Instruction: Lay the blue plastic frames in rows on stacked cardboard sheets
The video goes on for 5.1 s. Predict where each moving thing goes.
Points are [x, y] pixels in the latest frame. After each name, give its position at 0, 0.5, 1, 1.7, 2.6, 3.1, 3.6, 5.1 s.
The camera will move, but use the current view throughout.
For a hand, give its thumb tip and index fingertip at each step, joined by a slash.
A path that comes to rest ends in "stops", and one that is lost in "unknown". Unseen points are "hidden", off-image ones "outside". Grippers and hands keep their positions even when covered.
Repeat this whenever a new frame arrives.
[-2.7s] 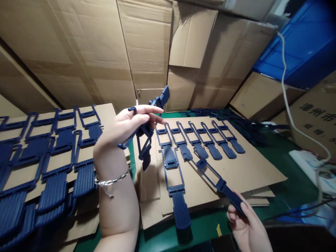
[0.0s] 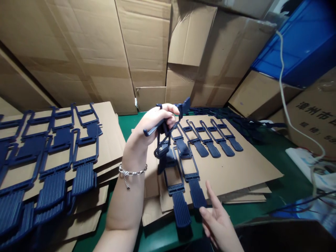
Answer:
blue plastic frame: [171, 117] [172, 114] [205, 147] [219, 177] [207, 171] stops
blue plastic frame: [164, 146] [165, 152] [180, 174] [160, 126] [230, 125] [172, 105] [169, 102] [170, 99]
left hand: [173, 117]/[178, 115] [168, 110]/[173, 110] [205, 131]/[215, 141] [135, 87]/[143, 88] [224, 105]/[229, 111] [174, 98]/[173, 95] [169, 95]/[170, 93] [170, 91]/[170, 90]
right hand: [201, 203]/[206, 186] [237, 184]/[231, 171] [259, 154]/[241, 153] [243, 204]/[249, 205] [226, 142]/[232, 129] [206, 110]/[204, 108] unknown

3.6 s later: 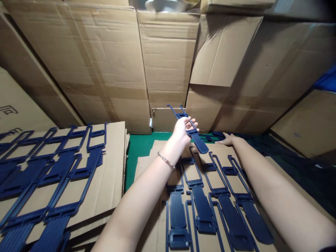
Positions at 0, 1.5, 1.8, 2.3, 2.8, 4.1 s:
blue plastic frame: [189, 128] [191, 124] [192, 126] [192, 124] [182, 138] [155, 178]
blue plastic frame: hidden hidden hidden hidden [241, 102] outside
blue plastic frame: hidden hidden hidden hidden [230, 102] [190, 223]
blue plastic frame: hidden hidden hidden hidden [246, 106] [162, 179]
left hand: [190, 120]/[191, 118] [191, 115]/[192, 115] [193, 117]/[193, 116] [193, 115]/[193, 114] [180, 122]/[181, 123] [187, 152]/[174, 153]

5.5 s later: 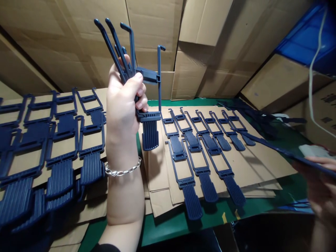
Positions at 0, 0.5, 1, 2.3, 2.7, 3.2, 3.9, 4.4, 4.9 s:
blue plastic frame: [184, 176] [184, 176] [184, 176] [184, 176] [184, 176] [181, 176] [179, 169] [185, 175] [185, 175]
blue plastic frame: [201, 165] [201, 165] [201, 165] [201, 165] [201, 165] [200, 170] [195, 169] [196, 162] [196, 162]
blue plastic frame: [223, 168] [223, 168] [223, 168] [223, 168] [223, 168] [223, 168] [223, 168] [213, 163] [216, 163]
blue plastic frame: [126, 77] [146, 80] [144, 77] [151, 80] [139, 78] [125, 78] [135, 79] [136, 81] [135, 78]
blue plastic frame: hidden [278, 169] hidden [248, 172] [253, 170] stops
blue plastic frame: [149, 105] [163, 108] [161, 108] [165, 109] [156, 107] [145, 105] [151, 107] stops
blue plastic frame: [130, 77] [149, 80] [147, 77] [154, 80] [142, 78] [128, 78] [138, 80] [139, 81] [139, 79]
left hand: [140, 78]/[132, 60] [163, 83]/[154, 67] [159, 81]/[151, 66] [167, 84]/[157, 68] [153, 85]/[144, 69] [143, 82]/[131, 69] [151, 84]/[139, 71] stops

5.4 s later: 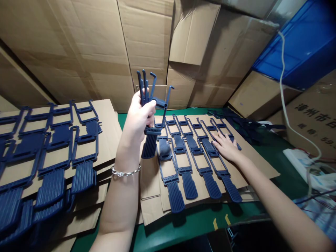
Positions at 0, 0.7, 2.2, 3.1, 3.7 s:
blue plastic frame: [145, 102] [181, 120] [173, 126] [191, 134] [158, 116]
blue plastic frame: [155, 124] [192, 136] [233, 157] [235, 161] [237, 164]
blue plastic frame: [148, 102] [184, 117] [179, 121] [220, 144] hidden
left hand: [158, 103]/[152, 92] [192, 110]/[192, 103] [187, 114]/[189, 106] [210, 121]/[212, 118] [171, 112]/[172, 103]
right hand: [213, 140]/[212, 134] [194, 144]/[188, 146] [228, 154]/[233, 147] [234, 154]/[224, 162] unknown

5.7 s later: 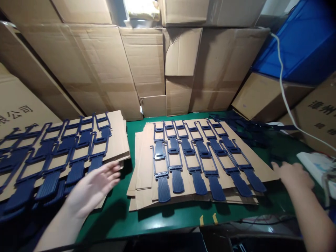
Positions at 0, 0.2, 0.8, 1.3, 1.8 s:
blue plastic frame: [161, 171] [161, 171] [167, 171] [169, 174] [169, 181]
blue plastic frame: [175, 165] [175, 165] [180, 165] [184, 168] [184, 175]
blue plastic frame: [194, 166] [194, 166] [199, 169] [203, 172] [204, 180]
blue plastic frame: [210, 169] [210, 169] [216, 174] [220, 179] [223, 188]
blue plastic frame: [229, 166] [229, 166] [238, 173] [243, 179] [247, 188]
blue plastic frame: [243, 163] [243, 163] [254, 172] [262, 179] [266, 186]
cardboard sheet: [205, 157] [205, 157] [212, 158] [216, 162] [218, 169]
right hand: [272, 162]/[280, 164] [265, 154]/[261, 156] [264, 165]/[264, 164] [269, 171]/[267, 165] [272, 176]/[269, 169]

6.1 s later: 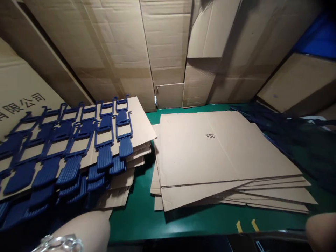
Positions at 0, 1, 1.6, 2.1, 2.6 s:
bunch of blue plastic frames: hidden [276, 140] [285, 131] [298, 117] [249, 117]

